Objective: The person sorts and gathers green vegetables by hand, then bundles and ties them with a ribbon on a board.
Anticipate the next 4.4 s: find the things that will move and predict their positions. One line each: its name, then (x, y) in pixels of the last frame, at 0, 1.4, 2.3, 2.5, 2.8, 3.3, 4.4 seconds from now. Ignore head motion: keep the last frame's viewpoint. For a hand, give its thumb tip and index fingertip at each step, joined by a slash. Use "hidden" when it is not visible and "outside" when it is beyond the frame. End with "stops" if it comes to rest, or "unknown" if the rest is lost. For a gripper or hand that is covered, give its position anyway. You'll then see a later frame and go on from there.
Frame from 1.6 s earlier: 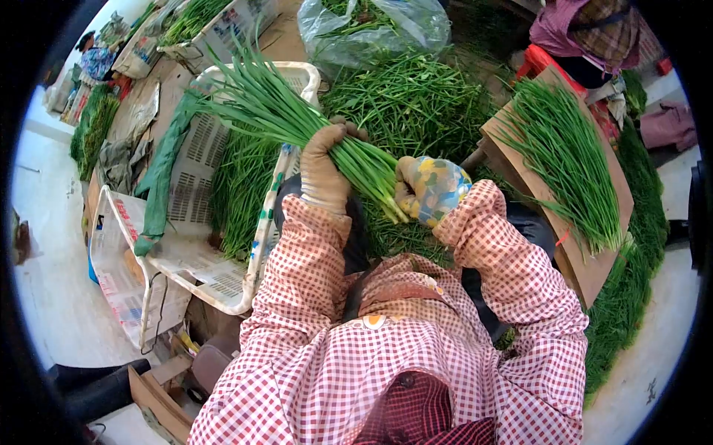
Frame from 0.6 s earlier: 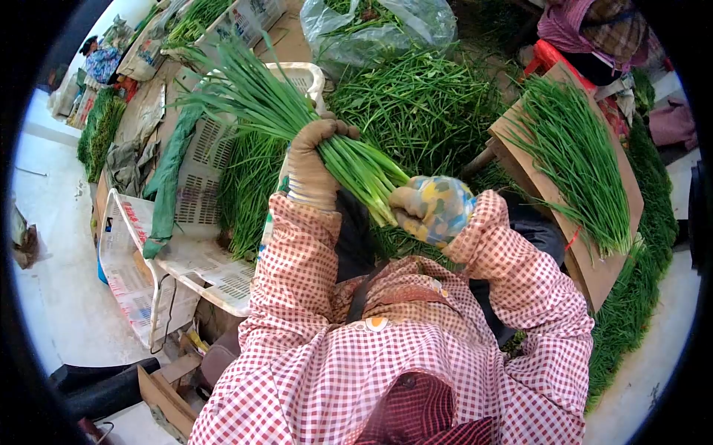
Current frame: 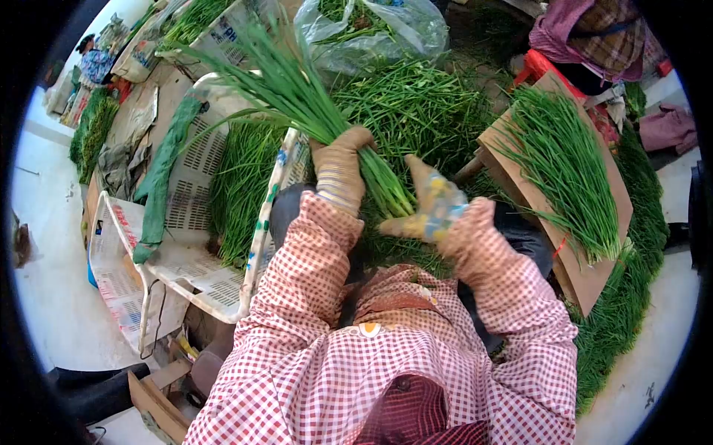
bunch of green chives: (317, 117) (352, 152) (339, 149) (364, 131) (368, 149) (420, 200) (582, 178)
left hand: (362, 132)/(363, 133) (380, 181)/(386, 132) (393, 170)/(398, 150) (420, 190)/(427, 160) (402, 189)/(415, 169) (224, 111)/(228, 98) (544, 72)/(531, 52)
right hand: (390, 222)/(417, 157) (406, 262)/(401, 267) (424, 244)/(459, 176) (428, 231)/(444, 172) (439, 233)/(441, 190) (472, 190)/(478, 180) (612, 217)/(612, 219)

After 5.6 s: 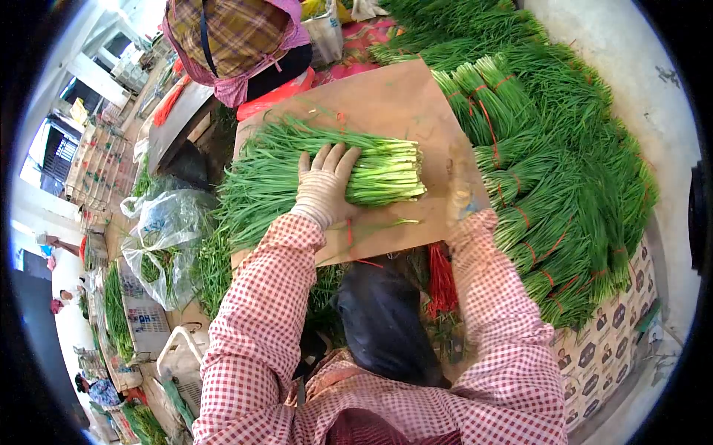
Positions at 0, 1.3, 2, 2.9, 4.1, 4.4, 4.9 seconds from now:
bunch of green chives: (312, 176) (294, 179) (297, 180) (296, 178) (296, 183) (297, 182) (306, 180)
red ribbon: (350, 236) (350, 236) (350, 236) (350, 236) (353, 164) (349, 158) (352, 166)
right hand: (438, 168)/(452, 145) (376, 200)/(373, 152) (379, 205)/(371, 155) (354, 137)/(360, 113) (367, 202)/(355, 161) (375, 209)/(356, 155) (414, 239)/(400, 217)

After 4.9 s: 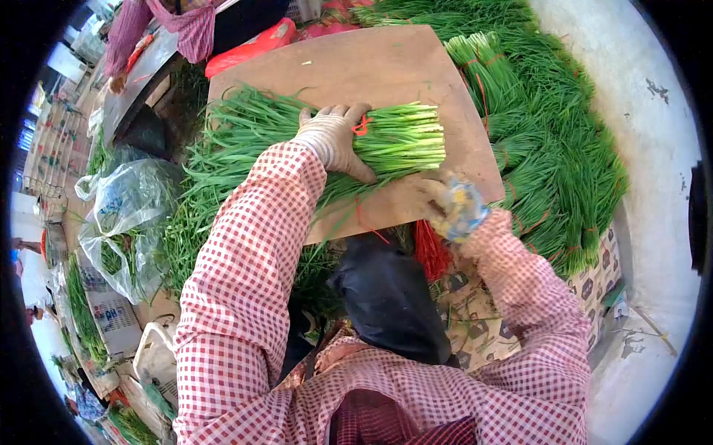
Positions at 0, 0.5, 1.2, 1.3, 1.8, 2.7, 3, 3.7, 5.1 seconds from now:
bunch of green chives: (306, 139) (304, 142) (301, 144) (300, 146) (294, 150) (293, 148) (297, 146) (306, 141) (308, 153)
red ribbon: (362, 126) (363, 126) (377, 213) (377, 212) (374, 138) (368, 140) (367, 151) (373, 165) (372, 145)
left hand: (364, 179)/(364, 109) (364, 178)/(365, 109) (368, 178)/(366, 110) (366, 177)/(363, 110) (365, 177)/(361, 110) (365, 175)/(361, 108) (365, 176)/(363, 108) (368, 169)/(371, 105) (350, 198)/(356, 121)
right hand: (429, 209)/(417, 185) (394, 218)/(378, 195) (390, 250)/(384, 242) (391, 250)/(386, 242) (369, 153)/(382, 119) (369, 166)/(371, 163) (384, 199)/(384, 191) (371, 205)/(373, 209) (425, 163)/(419, 149)

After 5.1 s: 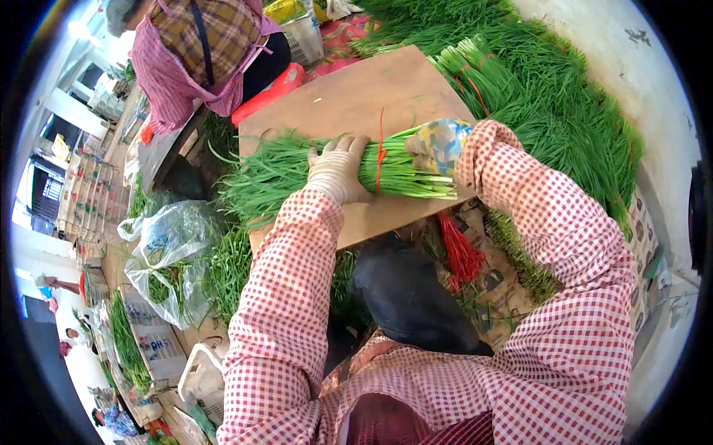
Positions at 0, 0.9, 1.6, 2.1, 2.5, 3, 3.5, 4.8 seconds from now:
bunch of green chives: (329, 169) (326, 171) (357, 189) (341, 108) (323, 95) (293, 202) (302, 209) (304, 207)
red ribbon: (380, 156) (383, 162) (407, 213) (391, 211) (358, 206) (332, 201) (358, 183) (394, 194)
left hand: (369, 202)/(363, 138) (332, 201)/(330, 141) (407, 238)/(402, 225) (401, 249)/(339, 177) (369, 184)/(347, 134) (361, 215)/(375, 202) (343, 340)/(335, 314) (361, 208)/(367, 146)
right hand: (423, 160)/(417, 151) (399, 184)/(377, 149) (393, 241)/(377, 205) (386, 228)/(354, 165) (346, 182)/(336, 130) (340, 204)/(316, 158) (405, 190)/(400, 200) (380, 166)/(373, 182)

